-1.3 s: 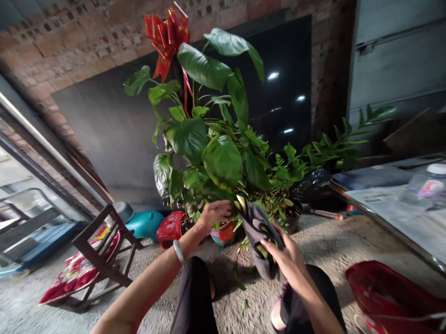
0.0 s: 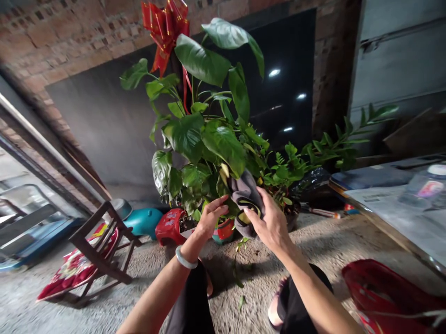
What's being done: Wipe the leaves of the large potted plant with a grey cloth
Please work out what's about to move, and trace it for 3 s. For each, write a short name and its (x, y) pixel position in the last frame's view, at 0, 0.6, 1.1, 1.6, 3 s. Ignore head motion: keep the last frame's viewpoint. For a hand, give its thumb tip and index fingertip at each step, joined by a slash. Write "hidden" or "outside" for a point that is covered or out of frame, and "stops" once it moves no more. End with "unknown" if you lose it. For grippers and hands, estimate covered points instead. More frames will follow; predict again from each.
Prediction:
grey cloth with yellow and black trim: (244, 198) (246, 187) (259, 174) (277, 185) (256, 253)
right hand: (248, 206)/(253, 189) (248, 194)/(255, 180) (256, 182)/(267, 169) (273, 193)/(285, 182) (259, 253)/(259, 240)

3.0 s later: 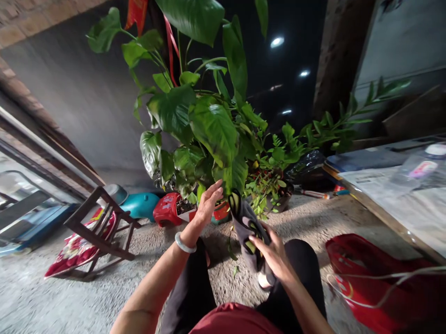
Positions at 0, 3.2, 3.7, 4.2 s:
grey cloth with yellow and black trim: (249, 232) (263, 224) (260, 227) (266, 228)
right hand: (251, 232)/(253, 220) (273, 219)/(271, 218) (267, 222)/(265, 221) (275, 214)/(275, 219)

